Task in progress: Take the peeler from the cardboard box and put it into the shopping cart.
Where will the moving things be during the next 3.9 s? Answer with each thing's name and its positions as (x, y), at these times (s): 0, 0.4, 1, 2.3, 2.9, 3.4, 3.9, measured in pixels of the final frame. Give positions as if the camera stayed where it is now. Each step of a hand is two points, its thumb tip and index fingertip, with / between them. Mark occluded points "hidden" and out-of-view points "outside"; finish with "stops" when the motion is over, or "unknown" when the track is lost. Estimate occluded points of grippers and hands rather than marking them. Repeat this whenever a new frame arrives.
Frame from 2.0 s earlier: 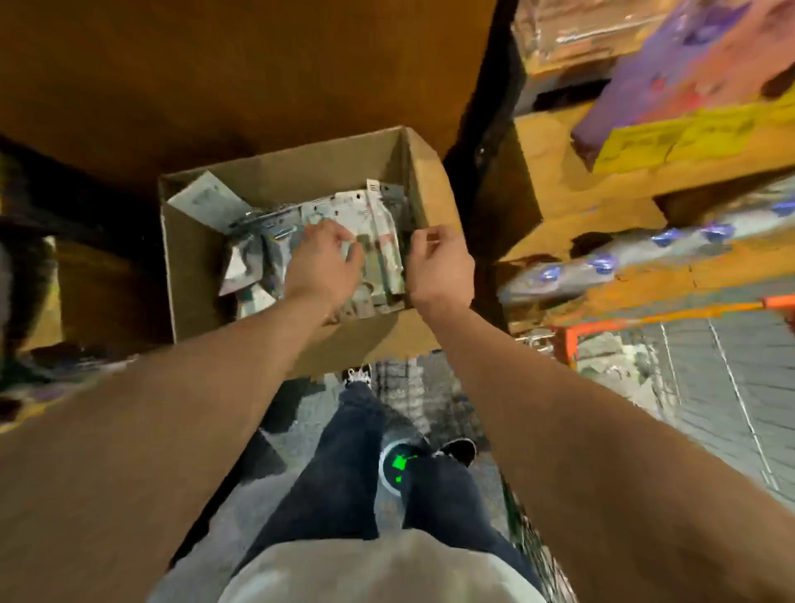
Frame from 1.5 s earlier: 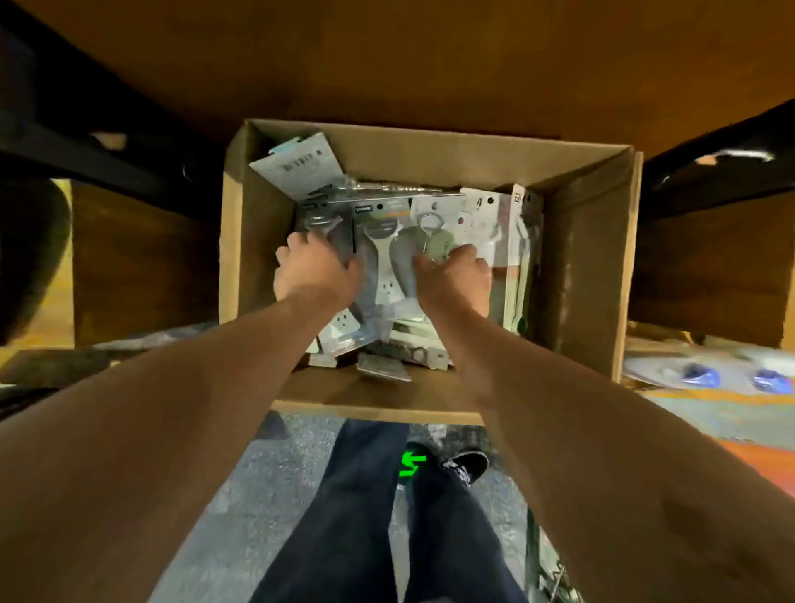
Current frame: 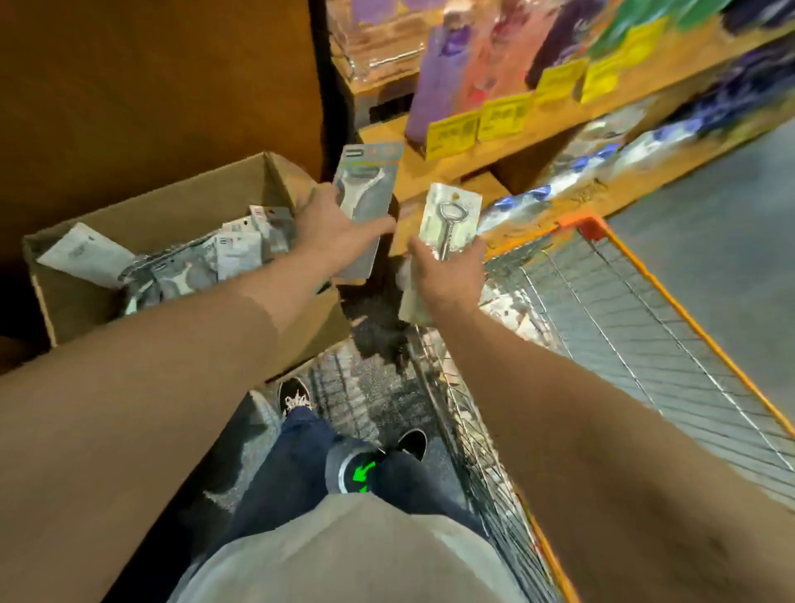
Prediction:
white peeler on grey card: (364, 205) (526, 348) hidden hidden hidden hidden hidden
metal tool on pale green card: (442, 246) (552, 415) hidden hidden hidden hidden hidden
white peeler on grey card: hidden hidden hidden (180, 289) (210, 228) (521, 295) (515, 365)
BM peeler on white and green card: hidden hidden hidden (239, 256) (291, 207) (563, 345) (538, 432)
left hand: (397, 217)/(351, 201) (540, 370)/(511, 326) (477, 236)/(466, 240) (200, 271)/(145, 269) (237, 228)/(178, 202) (553, 311)/(513, 251) (532, 362)/(518, 314)
right hand: (414, 238)/(458, 242) (534, 395)/(562, 434) (514, 285)/(509, 297) (215, 250)/(270, 227) (268, 182)/(339, 154) (580, 313)/(626, 325) (563, 405)/(587, 421)

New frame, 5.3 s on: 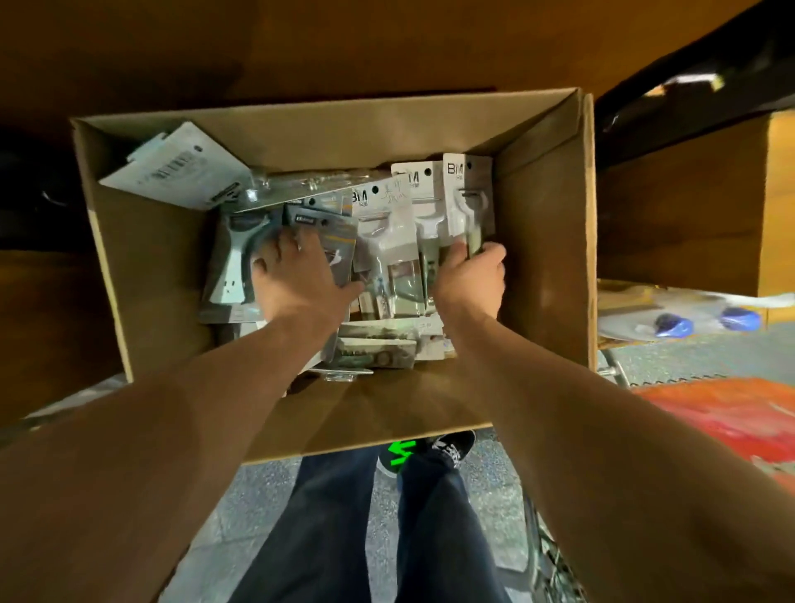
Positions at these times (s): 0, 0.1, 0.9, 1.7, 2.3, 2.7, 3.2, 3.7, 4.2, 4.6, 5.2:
white peeler on grey card: (317, 274) (318, 269) (375, 280) outside hidden hidden hidden hidden hidden hidden hidden
BM peeler on white and green card: (460, 230) (465, 234) (483, 278) outside hidden hidden hidden hidden hidden hidden hidden
white peeler on grey card: hidden hidden hidden hidden hidden hidden (317, 257) (326, 251) (337, 257) (376, 269) outside
BM peeler on white and green card: (420, 234) (420, 234) (420, 234) (420, 234) (420, 234) (420, 234) (431, 241) (448, 236) (460, 233) (476, 233) outside
left hand: (363, 282)/(302, 235) (361, 282)/(306, 231) (439, 265)/(339, 189) outside outside (519, 333)/(493, 315) (356, 271)/(300, 239) (363, 275)/(304, 230) (385, 272)/(324, 244) (419, 281)/(345, 243) outside
right hand: (466, 240)/(483, 247) (459, 240)/(485, 244) (472, 247)/(519, 246) outside outside (649, 341)/(630, 327) (414, 260)/(483, 232) (437, 253)/(482, 232) (437, 248)/(504, 209) (456, 241)/(561, 190) outside

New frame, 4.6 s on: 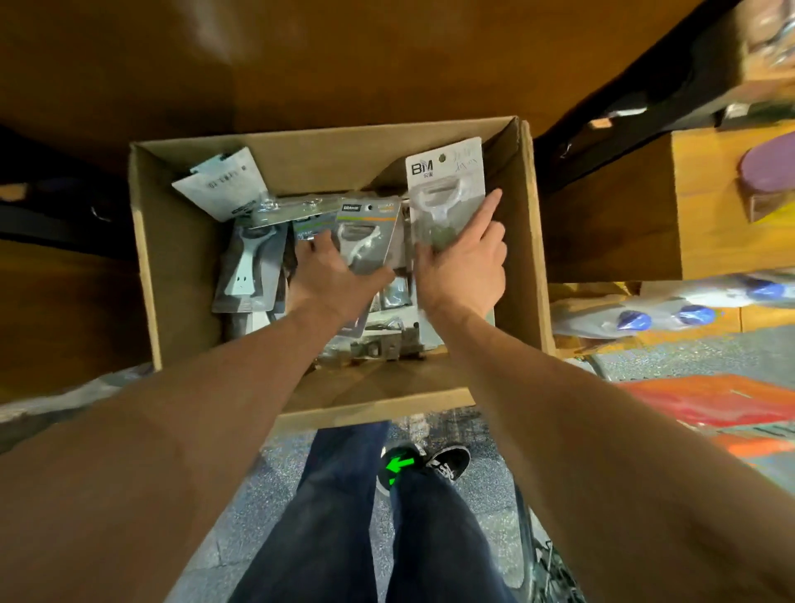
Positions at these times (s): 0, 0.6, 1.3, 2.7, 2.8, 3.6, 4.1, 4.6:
white peeler on grey card: (360, 261) outside (750, 540) hidden hidden hidden hidden hidden
BM peeler on white and green card: (450, 239) outside outside hidden hidden hidden hidden hidden
white peeler on grey card: (311, 242) hidden hidden (321, 260) (322, 261) (325, 264) (331, 262) (663, 341)
BM peeler on white and green card: hidden hidden hidden (427, 254) (427, 255) (442, 257) (456, 258) (774, 411)
left hand: (395, 269)/(336, 242) outside outside/(774, 495) (362, 276)/(296, 235) (364, 272)/(293, 240) (364, 262)/(307, 248) (375, 258)/(310, 237) (714, 371)/(607, 268)
right hand: (425, 237)/(505, 193) outside outside (412, 262)/(451, 240) (417, 256)/(454, 239) (426, 265)/(475, 224) (436, 248)/(505, 207) outside

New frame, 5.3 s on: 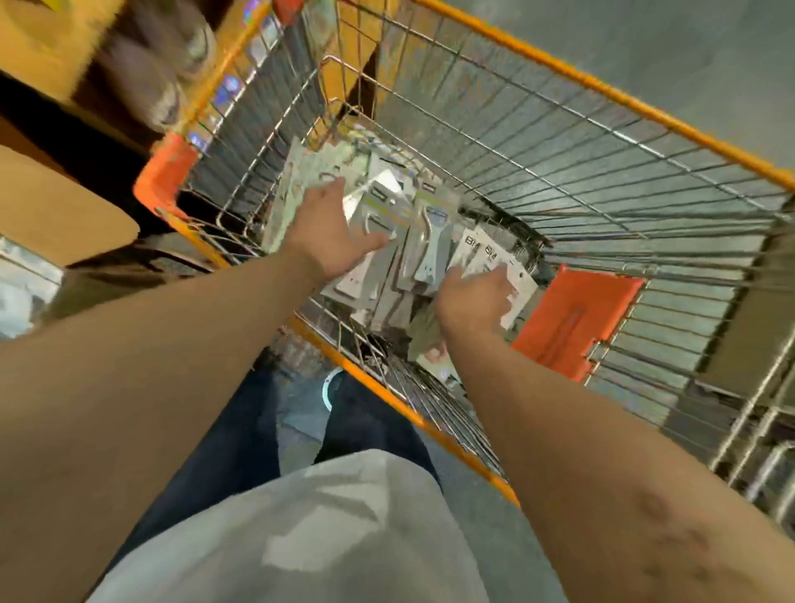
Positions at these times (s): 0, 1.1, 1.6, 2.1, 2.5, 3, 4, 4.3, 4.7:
BM peeler on white and green card: hidden outside outside outside outside outside (388, 243) (341, 231) hidden
BM peeler on white and green card: hidden (32, 262) (35, 261) (22, 256) outside outside (462, 298) hidden hidden
left hand: (386, 235)/(336, 181) outside (13, 312)/(7, 326) outside outside outside (382, 201)/(343, 162) (28, 95)/(37, 98) outside
right hand: (459, 265)/(502, 270) (28, 271)/(50, 250) (22, 267)/(40, 253) (5, 261)/(1, 211) outside outside (471, 249)/(481, 259) (131, 120)/(157, 157) outside

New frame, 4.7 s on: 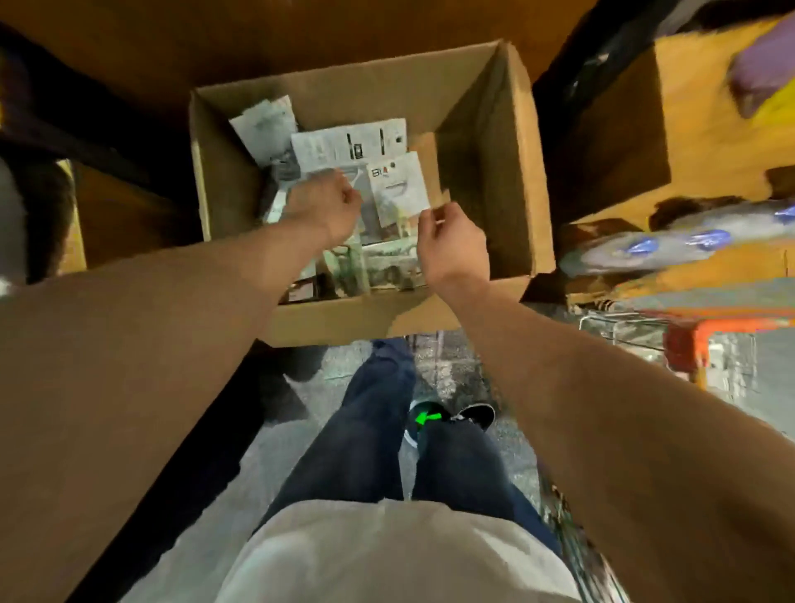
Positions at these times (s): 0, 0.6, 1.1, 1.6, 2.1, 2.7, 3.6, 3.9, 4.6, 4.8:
green corkscrew on narrow card: (344, 261) (343, 251) (329, 227) (326, 221) (325, 220) (320, 212) (396, 185) (788, 300) hidden hidden
green corkscrew on narrow card: (391, 259) (376, 262) (373, 260) (363, 263) (373, 251) (368, 232) (462, 191) outside hidden hidden
left hand: (353, 188)/(347, 203) (348, 242)/(336, 223) (334, 203)/(328, 205) (319, 185)/(319, 195) (325, 184)/(320, 188) (323, 165)/(332, 191) (443, 129)/(413, 170) outside/(793, 258) outside (641, 208)/(632, 211)
right hand: (428, 209)/(428, 221) (377, 274)/(384, 243) (381, 284)/(382, 242) (368, 270)/(379, 247) (372, 266)/(372, 237) (371, 244)/(380, 225) (462, 205)/(493, 197) outside outside (688, 251)/(675, 244)

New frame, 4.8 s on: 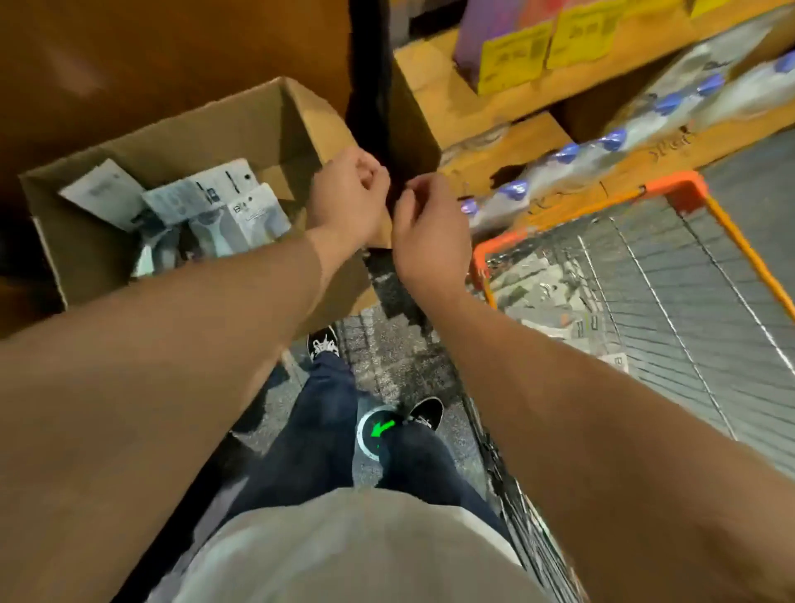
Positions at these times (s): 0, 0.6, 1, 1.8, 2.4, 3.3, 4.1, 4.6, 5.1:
mint peeler on grey card: hidden (136, 241) (156, 247) (161, 258) (332, 182) hidden hidden hidden hidden
BM peeler with yellow handle: hidden (248, 221) (264, 227) (246, 199) (431, 209) hidden hidden hidden hidden
mint peeler on barcode-backed card: (107, 194) (107, 194) (107, 194) (107, 194) hidden hidden (127, 213) (131, 225) (141, 226)
metal peeler on white-backed card: (201, 191) (201, 191) (201, 191) (201, 191) (201, 191) (201, 191) (203, 190) (209, 201) (216, 215)
left hand: (381, 170)/(378, 174) (180, 241)/(172, 234) (177, 242)/(143, 237) (189, 240)/(139, 257) (378, 171)/(335, 162) (573, 242)/(555, 233) (169, 224)/(152, 226) (170, 233)/(146, 250) (182, 235)/(148, 247)
right hand: (413, 190)/(412, 189) (260, 229)/(273, 221) (261, 237)/(290, 213) (228, 183)/(272, 156) (436, 153)/(474, 167) (607, 283)/(595, 288) (208, 195)/(206, 180) (214, 198)/(203, 183) (204, 217)/(206, 192)

